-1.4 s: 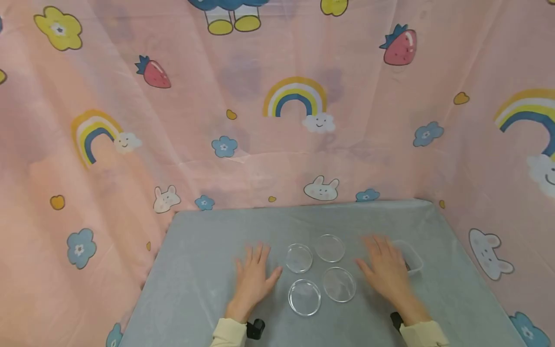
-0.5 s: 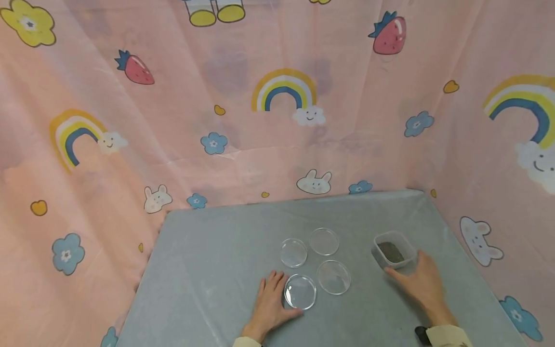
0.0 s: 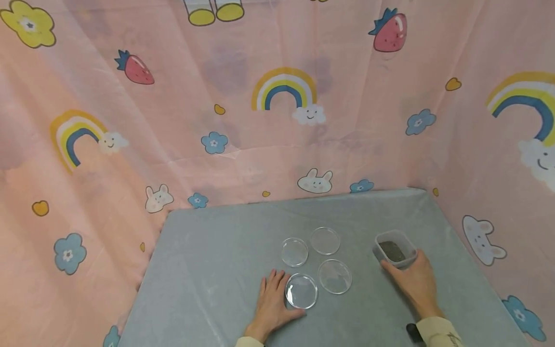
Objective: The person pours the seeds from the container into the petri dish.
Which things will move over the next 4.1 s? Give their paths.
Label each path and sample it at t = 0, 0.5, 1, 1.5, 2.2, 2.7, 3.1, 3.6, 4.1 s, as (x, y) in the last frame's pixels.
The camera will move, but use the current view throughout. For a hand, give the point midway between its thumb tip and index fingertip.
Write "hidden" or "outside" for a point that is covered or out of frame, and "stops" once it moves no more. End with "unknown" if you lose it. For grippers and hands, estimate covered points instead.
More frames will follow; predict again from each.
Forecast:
clear plastic seed container: (395, 250) (395, 249) (387, 248) (349, 253) (319, 272) (313, 276) stops
right hand: (405, 255) (408, 253) (398, 251) (362, 254) (331, 270) (322, 274) (319, 275) stops

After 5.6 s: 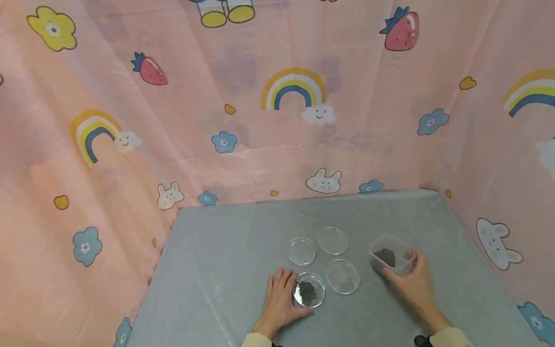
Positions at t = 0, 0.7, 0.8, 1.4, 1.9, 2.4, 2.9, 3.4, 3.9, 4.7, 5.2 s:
clear plastic seed container: (392, 257) (411, 266) stops
clear petri dish lid: (343, 277) (343, 277) (343, 277) (343, 277) (343, 277) (343, 277) (343, 277) (342, 275) (341, 279) (336, 278) (325, 276)
right hand: (404, 257) (424, 268) (425, 268) (403, 249) (355, 266) (351, 275) (351, 276) (350, 274) (348, 277) (338, 272) (328, 272)

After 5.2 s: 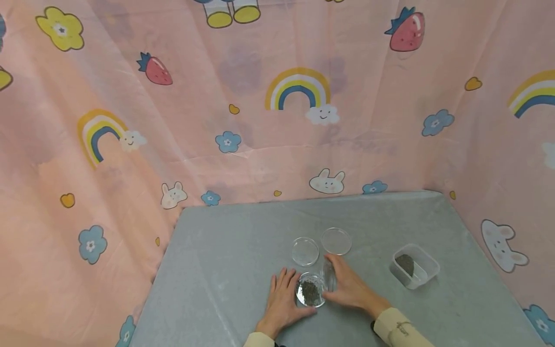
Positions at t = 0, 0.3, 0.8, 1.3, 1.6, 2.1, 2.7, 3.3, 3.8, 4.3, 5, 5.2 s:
clear petri dish lid: (329, 277) (322, 280) (314, 287) (310, 289) (310, 290) (310, 289) (311, 290) stops
left hand: (316, 289) (316, 289) (313, 291) (310, 293) (308, 293) (309, 294) (308, 294) (308, 294) (309, 294) (307, 293) (301, 262) (303, 259)
right hand: (331, 273) (325, 276) (319, 284) (315, 289) (312, 289) (311, 290) (311, 291) (312, 290) (314, 289) (344, 261) (430, 268) (429, 269)

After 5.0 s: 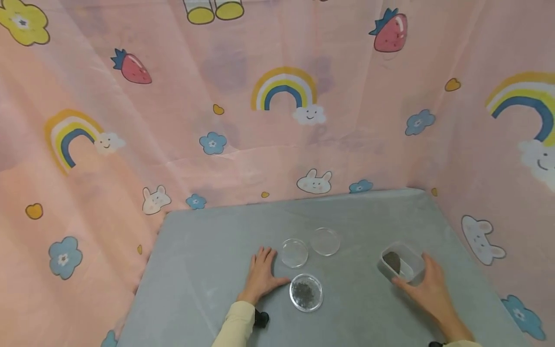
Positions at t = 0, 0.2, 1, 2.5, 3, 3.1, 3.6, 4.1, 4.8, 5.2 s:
clear plastic seed container: (401, 264) (401, 264) (400, 265) (318, 240) (311, 241) (310, 241) (306, 239) stops
left hand: (291, 264) (292, 260) (299, 255) stops
right hand: (415, 264) (414, 265) (412, 268) (331, 240) (323, 238) (322, 237) (316, 237) stops

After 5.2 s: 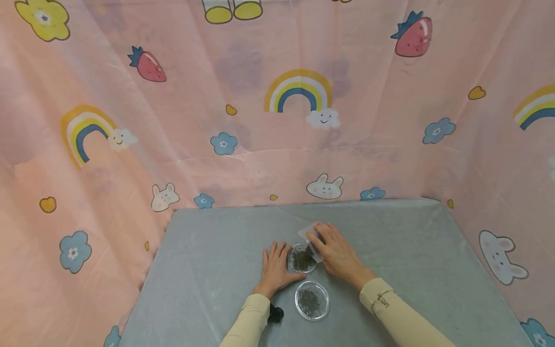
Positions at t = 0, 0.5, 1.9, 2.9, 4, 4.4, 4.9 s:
clear plastic seed container: (316, 243) (315, 244) (407, 277) (411, 278) stops
right hand: (323, 243) (325, 241) (420, 277) (380, 245) (347, 253) (343, 250) (340, 248)

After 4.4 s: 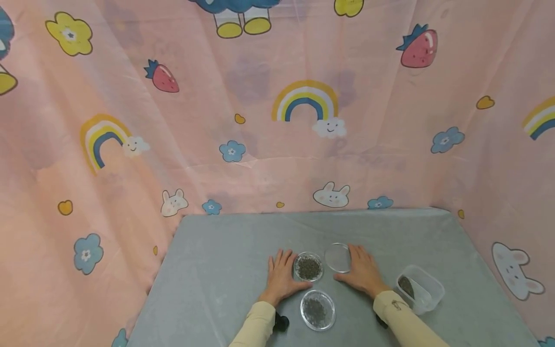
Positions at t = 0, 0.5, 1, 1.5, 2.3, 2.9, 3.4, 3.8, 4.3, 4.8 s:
clear petri dish lid: (339, 257) (339, 257) (336, 260) (333, 261) (313, 263) (308, 265) stops
right hand: (349, 259) (347, 256) (345, 258) (340, 258) (320, 259) (312, 265) (310, 266) (308, 267) (308, 268) (316, 267)

